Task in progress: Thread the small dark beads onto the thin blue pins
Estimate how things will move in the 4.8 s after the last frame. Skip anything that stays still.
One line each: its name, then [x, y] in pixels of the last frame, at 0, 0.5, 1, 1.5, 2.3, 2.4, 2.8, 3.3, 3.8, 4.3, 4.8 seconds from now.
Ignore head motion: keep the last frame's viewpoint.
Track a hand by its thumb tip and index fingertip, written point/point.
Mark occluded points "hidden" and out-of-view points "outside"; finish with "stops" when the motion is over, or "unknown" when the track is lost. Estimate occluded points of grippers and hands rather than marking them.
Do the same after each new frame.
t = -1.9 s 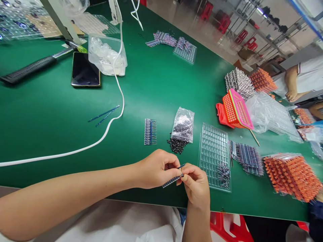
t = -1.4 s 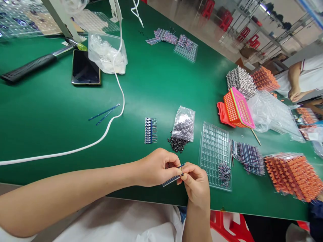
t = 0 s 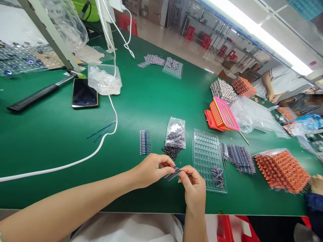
comb-like strip of blue pins: [173, 174] [176, 183] [172, 172] [164, 156] [165, 158] [165, 159] [166, 159] [170, 169] [177, 175] stops
small dark bead: [180, 170] [180, 180] [224, 172] hidden hidden hidden hidden hidden hidden hidden hidden
left hand: [175, 170]/[175, 171] [177, 177]/[175, 184] [177, 166]/[173, 170] [170, 147]/[167, 149] [170, 151]/[168, 154] [170, 151]/[168, 154] [170, 151]/[168, 154] [174, 163]/[172, 164] [176, 174]/[177, 175] [177, 173]/[176, 174] [177, 171]/[175, 173]
right hand: [181, 172]/[180, 174] [180, 180]/[178, 180] [228, 174]/[225, 173] [184, 171]/[179, 165] [180, 165]/[177, 162] [180, 165]/[176, 162] [176, 163]/[174, 161] [182, 166]/[181, 168] [185, 170]/[184, 170] [184, 172]/[184, 172] [183, 172]/[183, 169]

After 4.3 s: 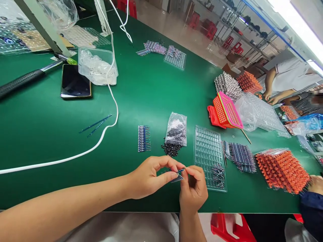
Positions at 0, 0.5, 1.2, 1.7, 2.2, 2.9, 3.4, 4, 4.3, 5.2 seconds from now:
comb-like strip of blue pins: [177, 176] [176, 175] [175, 175] [170, 173] [172, 175] [173, 175] [173, 173] [175, 174] [175, 173] [171, 177]
left hand: [178, 175]/[177, 175] [177, 173]/[175, 174] [177, 172]/[175, 174] [176, 167]/[172, 166] [176, 170]/[173, 173] [176, 170]/[174, 171] [179, 166]/[173, 166] [178, 169]/[175, 169] [178, 169]/[175, 170] [177, 171]/[176, 169]
right hand: [184, 172]/[185, 172] [183, 172]/[184, 170] [182, 170]/[182, 168] [182, 170]/[179, 166] [182, 171]/[182, 167] [182, 172]/[182, 169] [183, 175]/[182, 172] [183, 174]/[181, 172] stops

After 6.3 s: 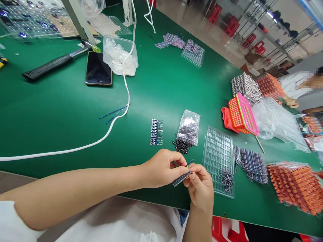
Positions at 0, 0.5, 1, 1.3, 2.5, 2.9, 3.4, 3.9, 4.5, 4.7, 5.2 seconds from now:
comb-like strip of blue pins: [181, 177] [180, 179] [179, 180] [178, 182] [182, 173] [187, 168] [182, 175] [181, 176] [182, 176] [182, 175] [184, 172]
small dark bead: [191, 173] [189, 175] [188, 177] [187, 179] [189, 170] hidden hidden hidden hidden hidden hidden
left hand: [189, 171]/[186, 174] [187, 173]/[184, 178] [186, 174]/[183, 179] [188, 176]/[183, 182] [188, 168]/[187, 169] [189, 169]/[188, 168] [191, 171]/[188, 167] [190, 170]/[186, 168] [189, 170]/[187, 171] [188, 171]/[187, 170] [188, 169]/[188, 174]
right hand: [192, 174]/[191, 173] [190, 176]/[190, 175] [189, 178]/[188, 177] [188, 179]/[187, 178] [191, 172]/[190, 167] [193, 169]/[191, 168] [195, 172]/[194, 168] stops

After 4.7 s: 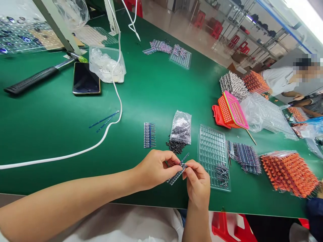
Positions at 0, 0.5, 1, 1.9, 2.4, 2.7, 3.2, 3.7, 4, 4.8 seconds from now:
comb-like strip of blue pins: [176, 174] [177, 170] [175, 175] [175, 175] [171, 153] [168, 151] [171, 153] [170, 155] [173, 160] [178, 170]
left hand: [181, 168]/[180, 168] [181, 167]/[181, 172] [182, 169]/[176, 176] [184, 172]/[176, 175] [178, 145]/[173, 148] [175, 143]/[172, 146] [175, 146]/[172, 149] [175, 149]/[173, 151] [179, 155]/[177, 157] [182, 172]/[183, 175]
right hand: [187, 168]/[186, 167] [187, 169]/[184, 169] [185, 174]/[182, 172] [210, 178]/[206, 177] [218, 174]/[217, 163] [183, 158]/[178, 150] [185, 164]/[182, 160] [181, 160]/[179, 161] [184, 162]/[181, 164] [189, 165]/[187, 165]

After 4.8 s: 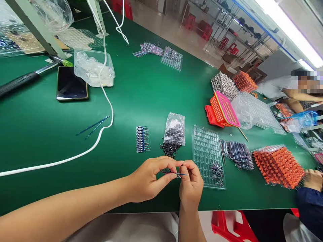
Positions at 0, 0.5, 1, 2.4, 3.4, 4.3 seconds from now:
left hand: [175, 175]/[177, 178] [175, 174]/[177, 176] [176, 165]/[170, 166] [175, 169]/[174, 171] stops
right hand: [183, 167]/[181, 167] [183, 167]/[182, 167] [183, 171]/[183, 167] [180, 171]/[180, 168] [182, 175]/[181, 173] [180, 176]/[182, 175]

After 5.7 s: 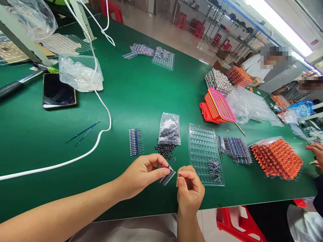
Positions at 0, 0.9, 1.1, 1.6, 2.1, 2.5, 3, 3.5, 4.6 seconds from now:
comb-like strip of blue pins: [167, 175] [169, 175] [169, 176] [165, 180] [164, 180] [164, 179] [162, 184] [161, 185] [168, 175]
small dark bead: [180, 175] [177, 174] [176, 173] [174, 174] [173, 173] [173, 173] [172, 178] [170, 180] [173, 174]
left hand: [171, 171]/[167, 170] [172, 173]/[170, 173] [172, 173]/[170, 173] [170, 174]/[167, 172] [170, 174]/[168, 172] [168, 173]/[166, 175] [166, 176]/[165, 180] [166, 177]/[165, 184] [167, 173]/[167, 178]
right hand: [179, 176]/[179, 175] [177, 176]/[176, 175] [176, 176]/[176, 175] [175, 177]/[174, 176] [176, 174]/[174, 174] [173, 175]/[173, 175] [172, 179]/[170, 177] [170, 180]/[169, 180] [174, 176]/[173, 174]

